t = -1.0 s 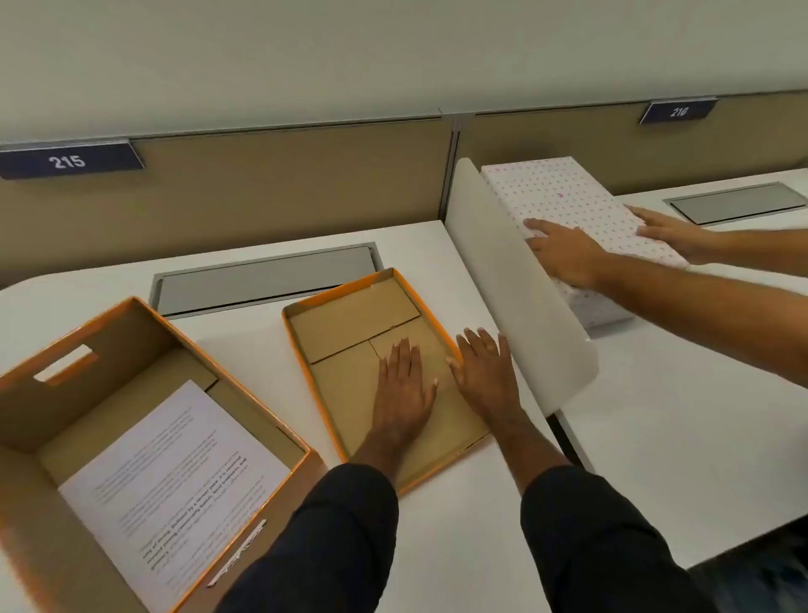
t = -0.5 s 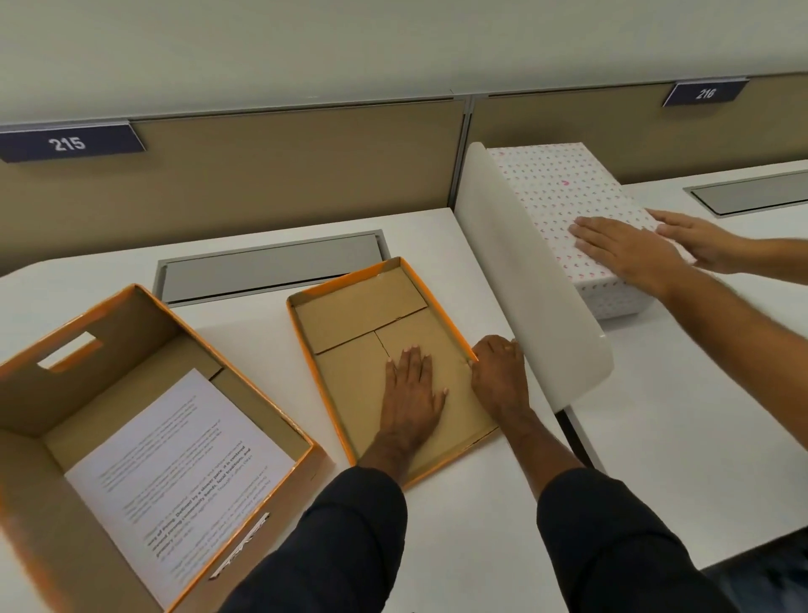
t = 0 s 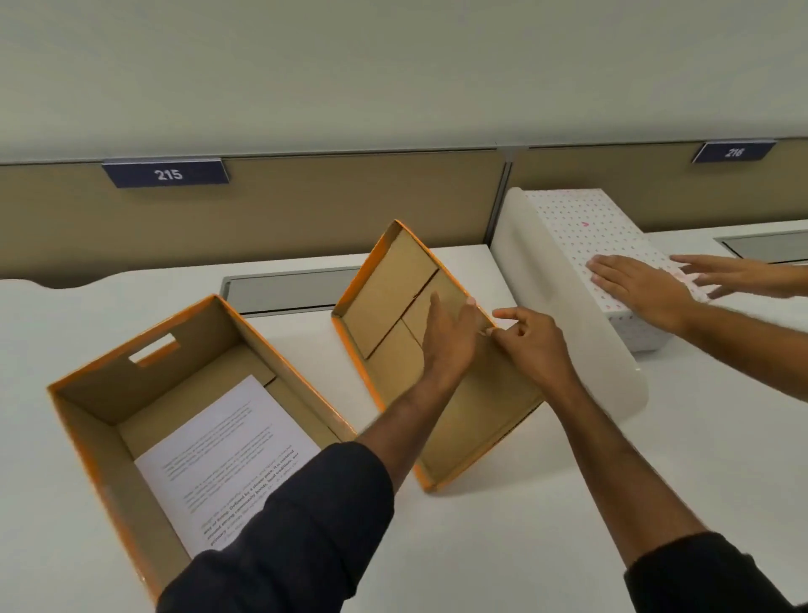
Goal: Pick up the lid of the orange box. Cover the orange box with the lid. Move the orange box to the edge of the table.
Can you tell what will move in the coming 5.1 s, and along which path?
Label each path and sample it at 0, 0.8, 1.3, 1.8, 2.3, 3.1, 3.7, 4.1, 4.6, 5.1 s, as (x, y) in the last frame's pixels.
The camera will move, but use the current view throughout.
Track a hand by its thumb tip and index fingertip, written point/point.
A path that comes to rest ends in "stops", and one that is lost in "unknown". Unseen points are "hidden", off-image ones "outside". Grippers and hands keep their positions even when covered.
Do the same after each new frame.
orange box lid: (436, 358) (283, 365) (208, 443) (204, 443) (216, 441) (201, 445) (198, 444) (210, 441) (212, 439) (85, 391)
orange cardboard box: (202, 442) (202, 442) (202, 442) (202, 442) (202, 442) (202, 442) (281, 548) (306, 537) (310, 528) (211, 500)
left hand: (468, 296)/(432, 290) (164, 339)/(137, 303) (79, 468)/(48, 444) (97, 473)/(51, 452) (141, 375)/(108, 335) (151, 366)/(130, 335) (114, 453)/(50, 427) (130, 476)/(63, 474) (128, 473)/(77, 464) outside
right hand: (488, 326)/(490, 316) (349, 305)/(374, 288) (271, 354)/(287, 338) (254, 363)/(277, 346) (251, 388)/(288, 353) (262, 414)/(299, 373) (268, 395)/(302, 360) (252, 381)/(261, 338) (252, 382)/(252, 339) (134, 335)/(143, 285)

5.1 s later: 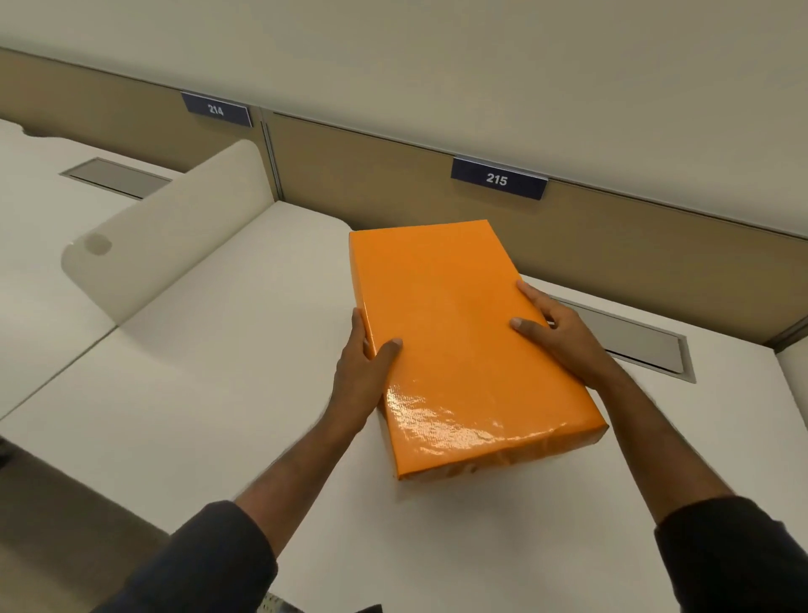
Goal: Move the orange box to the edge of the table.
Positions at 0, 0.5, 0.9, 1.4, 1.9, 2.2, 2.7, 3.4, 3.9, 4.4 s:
orange box lid: (461, 344) (352, 239) (297, 208) (282, 210) (274, 217) (272, 222) (270, 218) (264, 216) (250, 207) (243, 203)
orange cardboard box: (473, 470) (357, 359) (306, 312) (288, 302) (280, 309) (279, 313) (277, 308) (276, 306) (255, 297) (240, 293)
left hand: (395, 332)/(362, 304) (285, 222)/(271, 204) (239, 191)/(228, 178) (231, 197)/(230, 186) (225, 208)/(226, 197) (224, 212)/(223, 201) (245, 213)/(234, 187) (281, 225)/(266, 207) (260, 219)/(254, 197) (245, 213)/(231, 190)
right hand: (516, 318)/(521, 278) (393, 218)/(414, 187) (335, 193)/(358, 170) (314, 202)/(336, 185) (307, 209)/(327, 193) (305, 214)/(325, 198) (300, 213)/(316, 194) (283, 220)/(291, 205) (263, 213)/(278, 201) (249, 209)/(268, 199)

